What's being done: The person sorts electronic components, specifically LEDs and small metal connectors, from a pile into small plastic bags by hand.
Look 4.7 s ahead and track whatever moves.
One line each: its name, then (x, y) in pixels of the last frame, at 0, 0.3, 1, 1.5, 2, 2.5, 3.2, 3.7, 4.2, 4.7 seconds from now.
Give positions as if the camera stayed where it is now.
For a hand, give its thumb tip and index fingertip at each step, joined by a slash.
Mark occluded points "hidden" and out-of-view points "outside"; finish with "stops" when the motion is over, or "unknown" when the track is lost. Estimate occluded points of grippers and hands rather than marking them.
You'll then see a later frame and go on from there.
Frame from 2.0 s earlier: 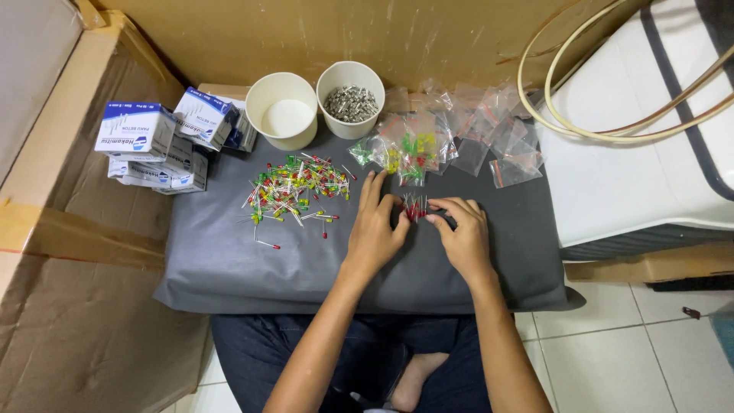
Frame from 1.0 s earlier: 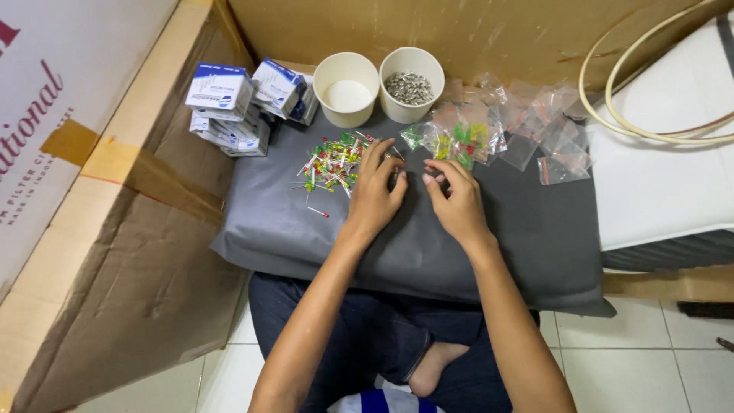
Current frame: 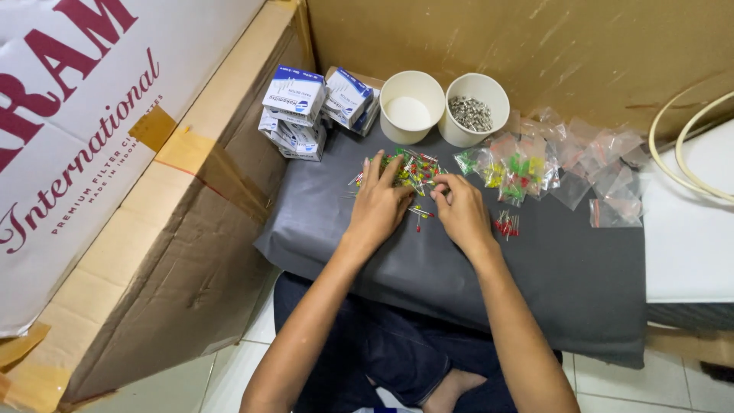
red LED: (435, 188) (442, 192) (448, 194) (500, 206) (527, 226) (524, 221) hidden hidden hidden hidden
left hand: (409, 199)/(411, 192) (412, 198)/(413, 194) (411, 195)/(410, 188) (454, 197)/(449, 192) (501, 221)/(495, 215) (484, 211)/(479, 205) (378, 189)/(375, 176) (384, 188)/(385, 177) (401, 205)/(400, 190) (404, 193)/(405, 187)
right hand: (435, 197)/(434, 183) (449, 196)/(442, 187) (452, 201)/(447, 194) (498, 215)/(501, 202) (533, 234)/(540, 226) (527, 223)/(530, 212) (420, 198)/(412, 175) (424, 188)/(417, 174) (439, 218)/(433, 211) (434, 194)/(433, 192)

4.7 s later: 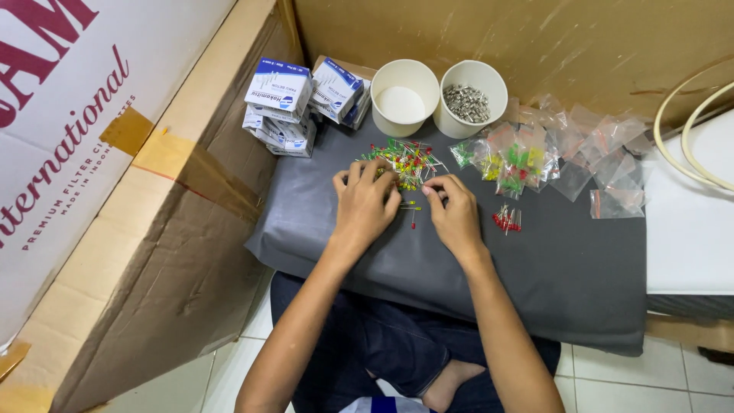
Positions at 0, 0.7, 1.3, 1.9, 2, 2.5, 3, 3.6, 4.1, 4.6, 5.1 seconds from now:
small clear zip bag: (617, 204) (617, 204) (617, 204) (617, 204) (617, 204) (617, 204) (617, 204) (620, 205) (568, 184) (529, 195) (528, 200)
red LED: (423, 186) (429, 186) (447, 191) (540, 222) (534, 221) (540, 227) hidden hidden hidden hidden hidden
left hand: (394, 188)/(395, 183) (399, 186)/(397, 182) (421, 196)/(418, 194) (496, 215)/(492, 211) (497, 219)/(492, 214) (507, 221)/(504, 210) (566, 209)/(585, 202) (611, 199)/(618, 199) (578, 184)/(579, 183) (537, 191)/(530, 190) (531, 198)/(536, 185)
right hand: (425, 189)/(424, 188) (428, 187)/(428, 185) (445, 194)/(445, 186) (537, 230)/(538, 225) (530, 231)/(533, 227) (538, 230)/(540, 221) (601, 222)/(614, 206) (603, 216)/(625, 202) (582, 188)/(571, 178) (534, 199)/(540, 190) (538, 192)/(536, 195)

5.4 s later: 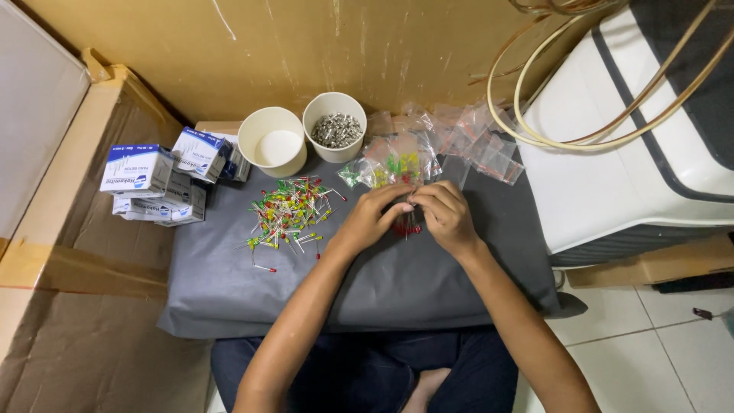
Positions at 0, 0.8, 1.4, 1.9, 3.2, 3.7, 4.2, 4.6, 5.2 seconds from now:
small clear zip bag: (409, 206) (398, 187) (382, 179) (406, 193) (407, 196) (410, 194) (399, 189) (401, 184) (379, 178)
red LED: hidden hidden (412, 224) (439, 194) (434, 186) (427, 186) hidden hidden hidden
left hand: (410, 205)/(416, 188) (395, 185)/(399, 170) (369, 171)/(387, 161) (404, 192)/(412, 180) (409, 198)/(414, 184) (408, 195)/(414, 181) (383, 174)/(398, 167) (384, 175)/(400, 159) (375, 172)/(376, 157)
right hand: (421, 193)/(411, 199) (418, 226)/(421, 209) (415, 224)/(416, 221) (441, 189)/(438, 193) (440, 183)/(442, 184) (431, 189)/(430, 179) (408, 203)/(411, 206) (413, 200)/(415, 204) (415, 232)/(416, 224)

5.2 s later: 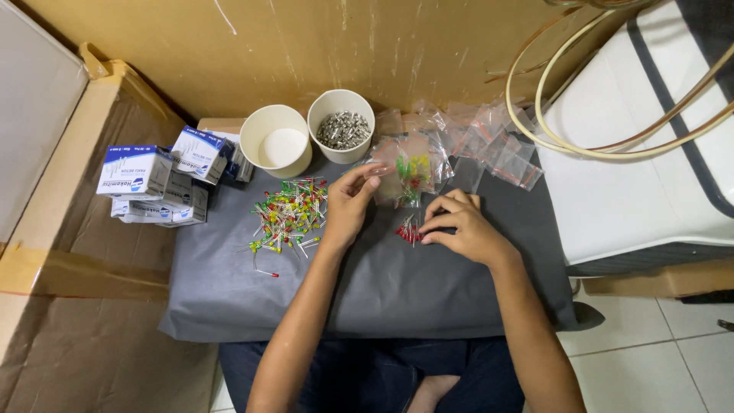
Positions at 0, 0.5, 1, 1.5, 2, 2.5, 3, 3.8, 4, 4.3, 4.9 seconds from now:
small clear zip bag: (385, 184) (389, 186) (406, 193) (420, 206) (418, 210) (406, 196) (404, 193) (418, 209) (417, 208) (417, 207) (399, 194)
red LED: hidden (416, 231) (426, 212) (442, 200) (430, 203) hidden hidden hidden hidden hidden hidden
left hand: (381, 177)/(382, 161) (392, 184)/(394, 173) (411, 199)/(407, 183) (418, 212)/(423, 199) (422, 214)/(426, 202) (402, 191)/(409, 182) (396, 190)/(401, 178) (421, 214)/(424, 200) (420, 212)/(424, 198) (419, 210)/(424, 196) (402, 189)/(405, 183)
right hand: (423, 239)/(424, 232) (419, 235)/(420, 231) (429, 210)/(429, 209) (445, 200)/(446, 199) (434, 208)/(433, 200) (422, 218)/(426, 207) (430, 212)/(429, 208) (437, 202)/(438, 198) (439, 202)/(438, 195) (433, 206)/(426, 194) (417, 223)/(415, 217)

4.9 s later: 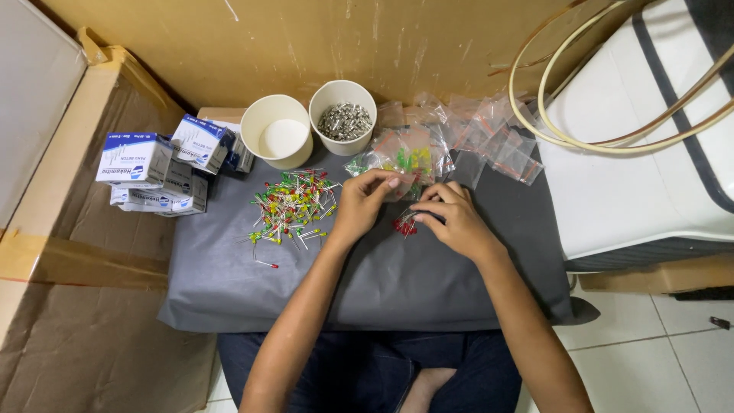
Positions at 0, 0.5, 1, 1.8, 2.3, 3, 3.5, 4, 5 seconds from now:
small clear zip bag: (398, 187) (404, 187) (414, 199) (411, 192) (404, 188) (407, 190) (413, 199) (416, 201) (405, 187)
red LED: (412, 215) (417, 207) (437, 190) hidden hidden hidden hidden hidden hidden
red LED: hidden hidden hidden hidden (416, 218) (422, 202) (439, 191) (433, 193) hidden
left hand: (401, 182)/(405, 176) (401, 182)/(405, 172) (415, 201)/(418, 191) (414, 193)/(417, 181) (404, 186)/(402, 174) (407, 187)/(409, 177) (415, 202)/(413, 191) (420, 205)/(419, 195) (399, 180)/(406, 172)
right hand: (416, 217)/(414, 210) (422, 203)/(421, 205) (445, 185)/(443, 187) (436, 191)/(437, 178) (423, 218)/(422, 215) (430, 196)/(426, 200) (447, 185)/(445, 186) (438, 192)/(434, 186) (423, 212)/(417, 210)

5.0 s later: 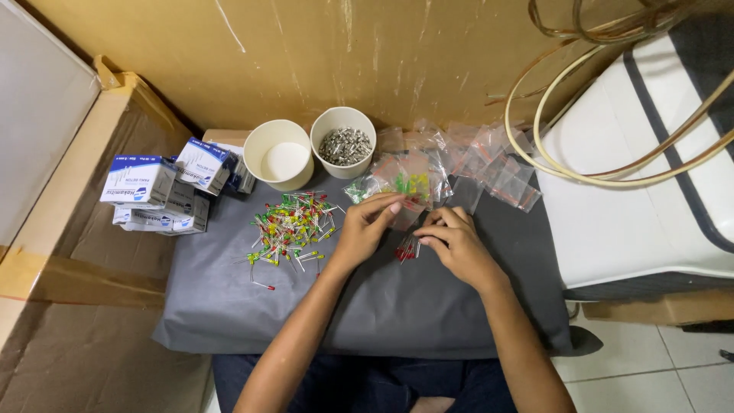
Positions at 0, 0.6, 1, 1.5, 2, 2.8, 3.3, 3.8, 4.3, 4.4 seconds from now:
small clear zip bag: (405, 213) (408, 216) (414, 224) (415, 226) (413, 221) (393, 208) (404, 215) (409, 226) (416, 225) (417, 225)
red LED: (417, 242) (432, 225) (443, 213) (430, 218) hidden hidden hidden hidden hidden hidden
red LED: hidden hidden hidden hidden hidden (405, 242) (422, 227) (438, 216) stops
left hand: (400, 207)/(406, 199) (405, 214)/(408, 202) (412, 221)/(416, 211) (415, 225)/(417, 216) (410, 221)/(412, 210) (393, 205)/(390, 194) (397, 211)/(399, 203) (412, 228)/(407, 218) (417, 230)/(416, 218) (418, 231)/(416, 218)
right hand: (423, 238)/(417, 236) (439, 219)/(436, 219) (451, 209)/(450, 210) (435, 216)/(434, 217) (432, 225)/(432, 205) (407, 239)/(407, 240) (426, 223)/(424, 228) (444, 212)/(439, 216) (448, 213)/(447, 209) (447, 214)/(448, 211)

